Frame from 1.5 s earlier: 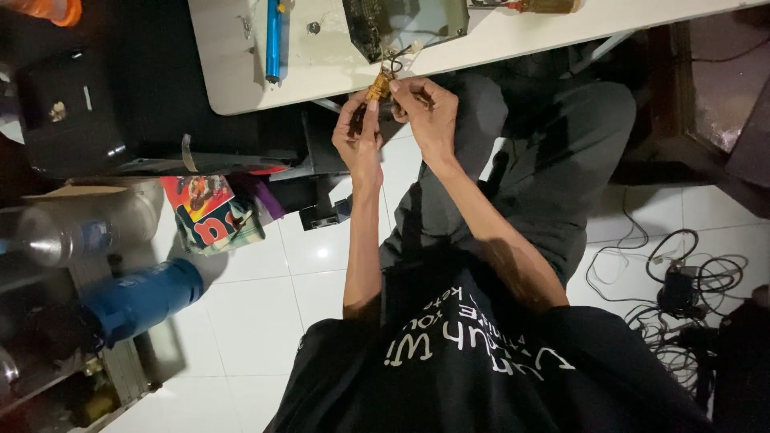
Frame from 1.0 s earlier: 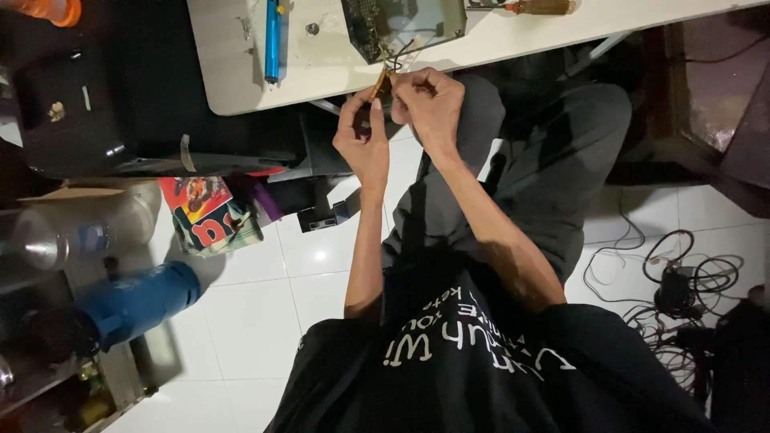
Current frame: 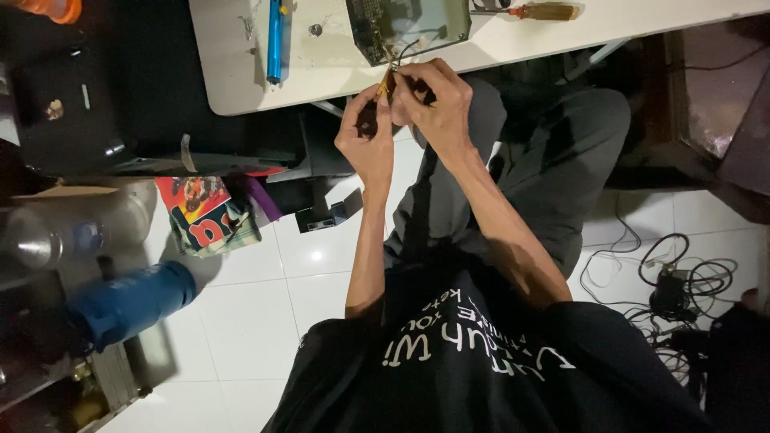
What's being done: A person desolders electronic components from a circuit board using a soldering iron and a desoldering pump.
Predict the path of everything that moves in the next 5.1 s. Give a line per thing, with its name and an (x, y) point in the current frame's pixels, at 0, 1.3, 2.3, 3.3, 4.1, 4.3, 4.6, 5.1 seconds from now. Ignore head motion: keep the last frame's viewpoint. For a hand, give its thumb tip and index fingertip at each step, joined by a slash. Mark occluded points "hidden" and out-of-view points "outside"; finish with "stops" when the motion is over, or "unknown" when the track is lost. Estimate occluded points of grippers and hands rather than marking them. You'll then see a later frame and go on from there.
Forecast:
small orange circuit board with wires: (386, 84) (389, 81) (392, 75) (402, 76) (406, 74) (408, 73) (405, 70) (394, 72)
left hand: (385, 101)/(378, 89) (384, 99)/(379, 85) (392, 94)/(386, 79) (397, 93)/(395, 80) (403, 91)/(399, 76) (404, 92)/(398, 77) (404, 89)/(399, 76) (386, 86)/(383, 76)
right hand: (399, 83)/(402, 70) (399, 75)/(403, 72) (404, 74)/(404, 68) (408, 79)/(415, 68) (415, 72)/(412, 67) (415, 74)/(415, 70) (416, 76)/(419, 66) (427, 69)/(426, 64)

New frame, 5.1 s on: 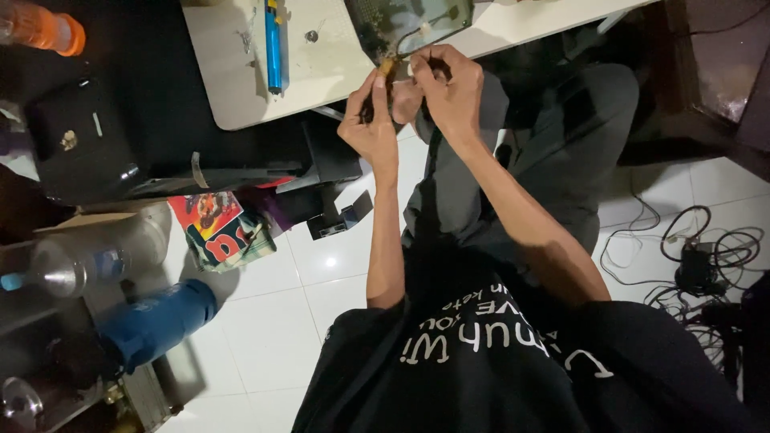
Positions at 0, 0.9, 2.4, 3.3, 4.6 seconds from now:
tiny electronic component with wire leads: (405, 59) hidden (412, 80) (422, 76) (419, 102)
left hand: (377, 84)/(374, 73) (382, 89)/(378, 77) (392, 89)/(401, 85) (420, 97)/(411, 74) (413, 109)/(418, 113)
right hand: (417, 63)/(416, 58) (400, 71)/(406, 66) (430, 83)/(423, 77) (428, 86)/(429, 67) (426, 110)/(429, 100)

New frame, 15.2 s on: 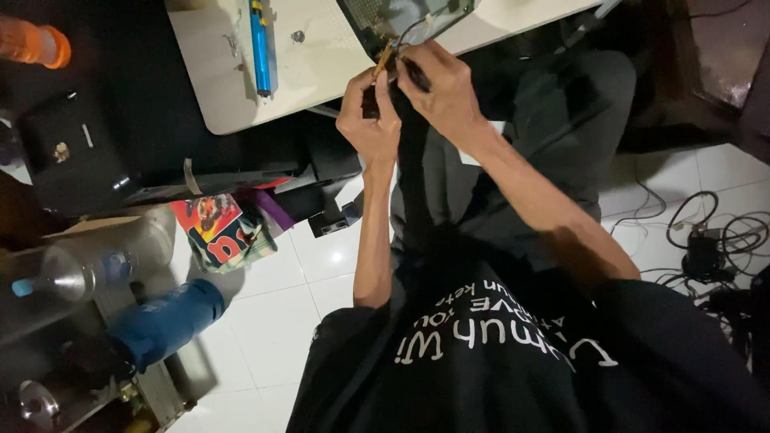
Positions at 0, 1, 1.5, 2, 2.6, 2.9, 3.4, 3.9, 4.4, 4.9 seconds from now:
small orange circuit board with wires: (384, 60) (386, 62) (382, 66) (386, 63) (384, 63) (386, 63) (384, 63) (384, 62) (387, 58) (398, 65)
left hand: (383, 77)/(379, 72) (382, 82)/(379, 75) (378, 86)/(376, 79) (385, 80)/(381, 75) (384, 79)/(381, 73) (383, 82)/(378, 74) (380, 80)/(377, 76) (382, 84)/(379, 77) (383, 78)/(379, 73) (395, 89)/(392, 75)

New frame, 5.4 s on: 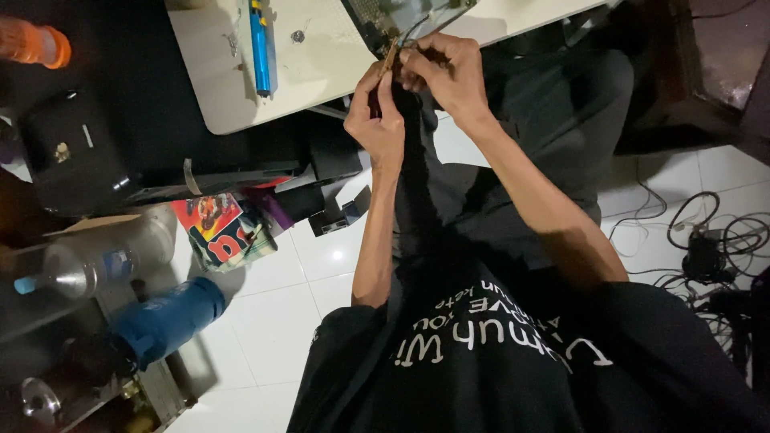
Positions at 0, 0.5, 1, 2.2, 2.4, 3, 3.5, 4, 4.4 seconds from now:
small orange circuit board with wires: (390, 57) (387, 55) (399, 61) (410, 64) (407, 63) (389, 54) (390, 58) (374, 60) (373, 59)
tiny electronic component with wire leads: hidden hidden hidden hidden hidden (405, 46) (405, 50) (413, 58) (415, 58)
left hand: (386, 79)/(382, 68) (382, 77)/(381, 70) (398, 83)/(395, 70) (411, 82)/(409, 68) (407, 83)/(402, 67) (391, 74)/(386, 63) (391, 78)/(385, 62) (370, 77)/(367, 67) (371, 76)/(367, 62)
right hand: (406, 56)/(405, 62) (403, 59)/(404, 62) (413, 61)/(413, 65) (416, 54)/(416, 50) (417, 54)/(414, 49) (413, 56)/(414, 44) (408, 60)/(406, 64) (420, 65)/(422, 59) (421, 68)/(421, 59)

